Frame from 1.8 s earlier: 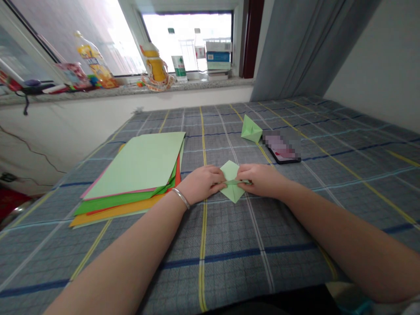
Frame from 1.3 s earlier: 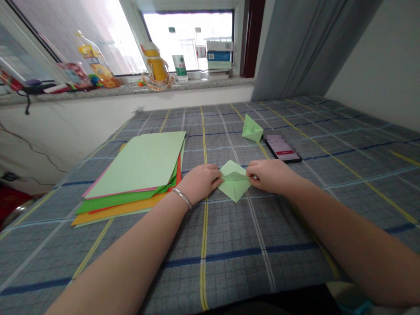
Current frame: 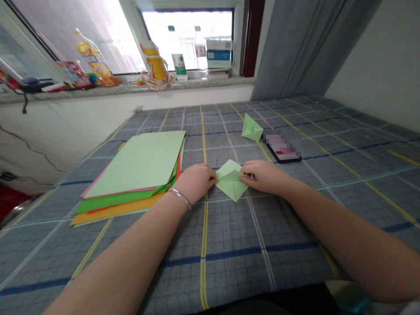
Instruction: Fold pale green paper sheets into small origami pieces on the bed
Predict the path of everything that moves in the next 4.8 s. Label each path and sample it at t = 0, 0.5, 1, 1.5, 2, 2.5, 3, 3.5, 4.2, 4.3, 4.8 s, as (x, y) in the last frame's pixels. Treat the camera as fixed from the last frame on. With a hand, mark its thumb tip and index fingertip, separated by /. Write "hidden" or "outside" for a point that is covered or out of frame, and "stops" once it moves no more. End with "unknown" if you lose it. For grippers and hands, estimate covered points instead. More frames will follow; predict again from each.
left hand: (216, 180)/(214, 184) (216, 174)/(211, 179) (218, 174)/(212, 179) (214, 178)/(209, 183) (215, 178)/(209, 182) (208, 181)/(204, 186) (227, 172)/(226, 166) (228, 172)/(230, 166) (233, 177)/(222, 173) (232, 177)/(221, 176) (224, 174)/(217, 181)
right hand: (241, 180)/(244, 182) (239, 169)/(243, 172) (239, 166)/(242, 170) (239, 168)/(238, 165) (239, 169)/(235, 163) (239, 168)/(236, 164) (239, 169)/(238, 166) (239, 167)/(241, 168) (236, 166)/(243, 173) (237, 169)/(244, 175) (243, 171)/(251, 177)

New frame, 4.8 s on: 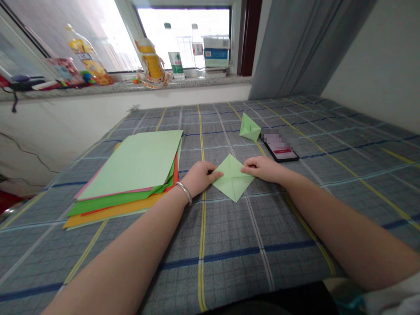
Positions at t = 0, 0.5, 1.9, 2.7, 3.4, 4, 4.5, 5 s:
left hand: (222, 174)/(214, 181) (219, 170)/(215, 173) (234, 174)/(233, 161) (233, 174)/(233, 161) (227, 176)/(228, 161) (206, 180)/(214, 164) (227, 178)/(222, 167) (231, 177)/(227, 170)
right hand: (241, 171)/(249, 176) (237, 166)/(242, 170) (245, 175)/(251, 173) (254, 176)/(254, 174) (233, 179)/(239, 174) (235, 179)/(239, 168) (235, 178)/(239, 169) (233, 175)/(234, 172)

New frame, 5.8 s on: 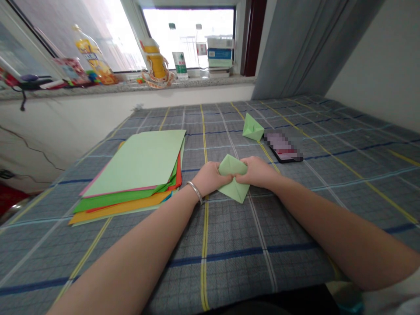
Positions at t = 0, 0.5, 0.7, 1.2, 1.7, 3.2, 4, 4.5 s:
pale green folded paper square: (234, 179) (233, 176) (232, 176) (230, 174) (229, 172) (243, 156) (239, 162) (236, 159)
left hand: (232, 178)/(231, 179) (231, 178)/(230, 177) (231, 177)/(230, 177) (230, 176)/(228, 174) (228, 175)/(229, 171) (220, 164)/(217, 166) (233, 163)/(236, 168) (228, 169)/(226, 162)
right hand: (237, 177)/(237, 174) (244, 174)/(240, 171) (248, 172)/(244, 168) (254, 164)/(251, 159) (236, 163)/(240, 167) (254, 149)/(259, 153) (240, 171)/(242, 169) (238, 172)/(233, 163)

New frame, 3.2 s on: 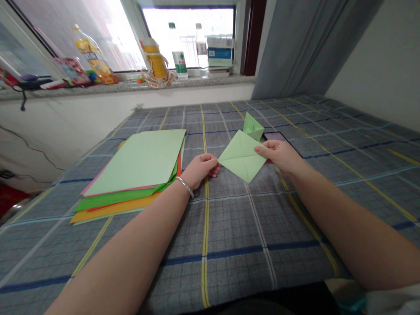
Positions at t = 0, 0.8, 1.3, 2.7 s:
pale green folded paper square: (243, 156) (239, 161) (236, 158) (239, 182)
left hand: (220, 164)/(217, 165) (233, 162)/(236, 168) (228, 168)/(225, 161) (224, 191)/(227, 178)
right hand: (254, 149)/(259, 153) (240, 170)/(242, 169) (238, 171)/(233, 163) (242, 172)/(232, 167)

